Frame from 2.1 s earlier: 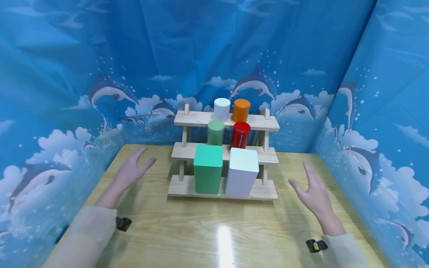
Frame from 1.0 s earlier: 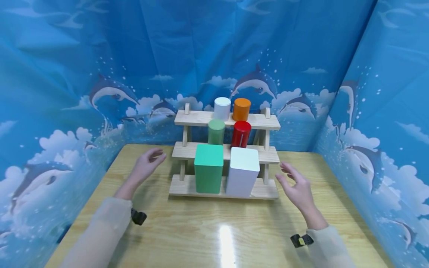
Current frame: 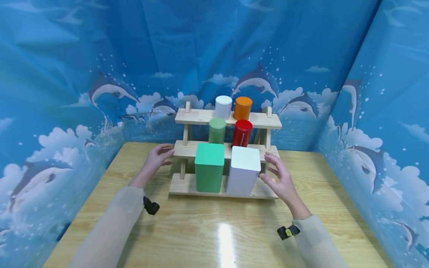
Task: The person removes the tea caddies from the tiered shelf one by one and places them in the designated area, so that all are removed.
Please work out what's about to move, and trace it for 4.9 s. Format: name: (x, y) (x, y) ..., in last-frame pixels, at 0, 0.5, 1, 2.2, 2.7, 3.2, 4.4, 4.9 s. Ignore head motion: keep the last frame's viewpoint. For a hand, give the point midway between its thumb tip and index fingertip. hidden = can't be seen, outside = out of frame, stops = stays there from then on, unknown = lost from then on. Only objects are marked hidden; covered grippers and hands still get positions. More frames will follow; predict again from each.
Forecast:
white square tea caddy: (243, 170) (243, 170) (244, 171) (246, 179) (244, 186) (237, 192) (206, 197) (196, 198)
right hand: (263, 165) (254, 162) (250, 163) (254, 172) (252, 180) (244, 187) (213, 195) (204, 196)

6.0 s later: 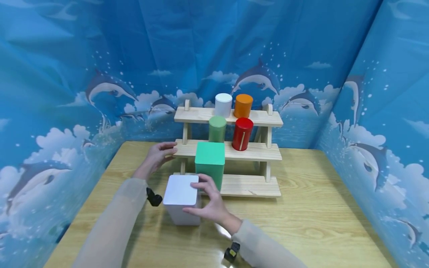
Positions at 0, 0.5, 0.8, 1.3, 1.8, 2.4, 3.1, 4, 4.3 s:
right hand: (188, 198) (186, 199) (186, 201) (188, 199) (191, 199) (198, 196) (220, 177) (219, 161) (217, 159)

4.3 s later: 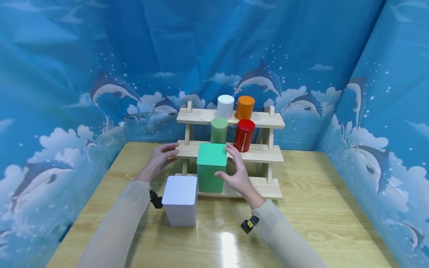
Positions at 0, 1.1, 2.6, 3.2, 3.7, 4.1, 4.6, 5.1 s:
green square tea caddy: (212, 168) (211, 168) (215, 176) (217, 185) (219, 194) (218, 201) (215, 204) (214, 202)
right hand: (219, 160) (216, 159) (219, 174) (221, 187) (223, 197) (222, 203) (220, 203) (218, 201)

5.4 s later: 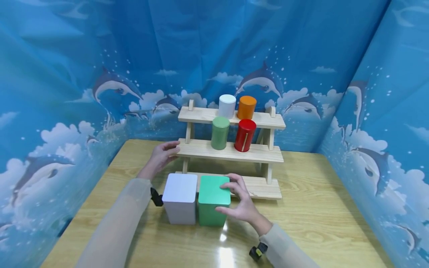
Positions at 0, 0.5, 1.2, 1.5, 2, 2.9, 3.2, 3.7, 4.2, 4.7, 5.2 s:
right hand: (219, 199) (222, 198) (234, 191) (238, 187) (246, 177) (253, 161) (253, 154) (254, 144) (252, 136) (249, 130) (245, 128)

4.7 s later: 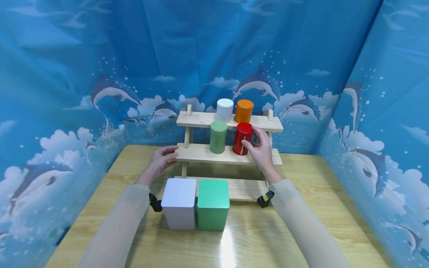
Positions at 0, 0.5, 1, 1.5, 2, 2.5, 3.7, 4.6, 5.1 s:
red cylindrical tea caddy: (243, 138) (243, 139) (244, 138) (245, 141) (246, 144) (246, 148) (247, 163) (246, 180) (246, 191)
right hand: (247, 133) (243, 131) (244, 131) (246, 134) (248, 138) (247, 143) (248, 161) (249, 178) (249, 190)

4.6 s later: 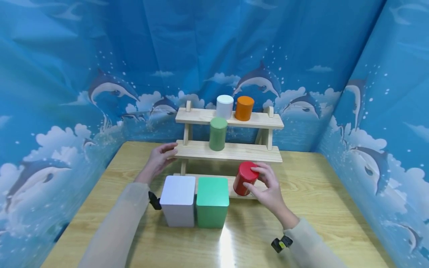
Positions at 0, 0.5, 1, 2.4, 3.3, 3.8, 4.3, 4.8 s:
red cylindrical tea caddy: (246, 179) (246, 189) (242, 201) (237, 208) stops
right hand: (248, 177) (249, 189) (244, 201) (239, 207) (253, 191) (253, 182) (253, 169) (247, 156)

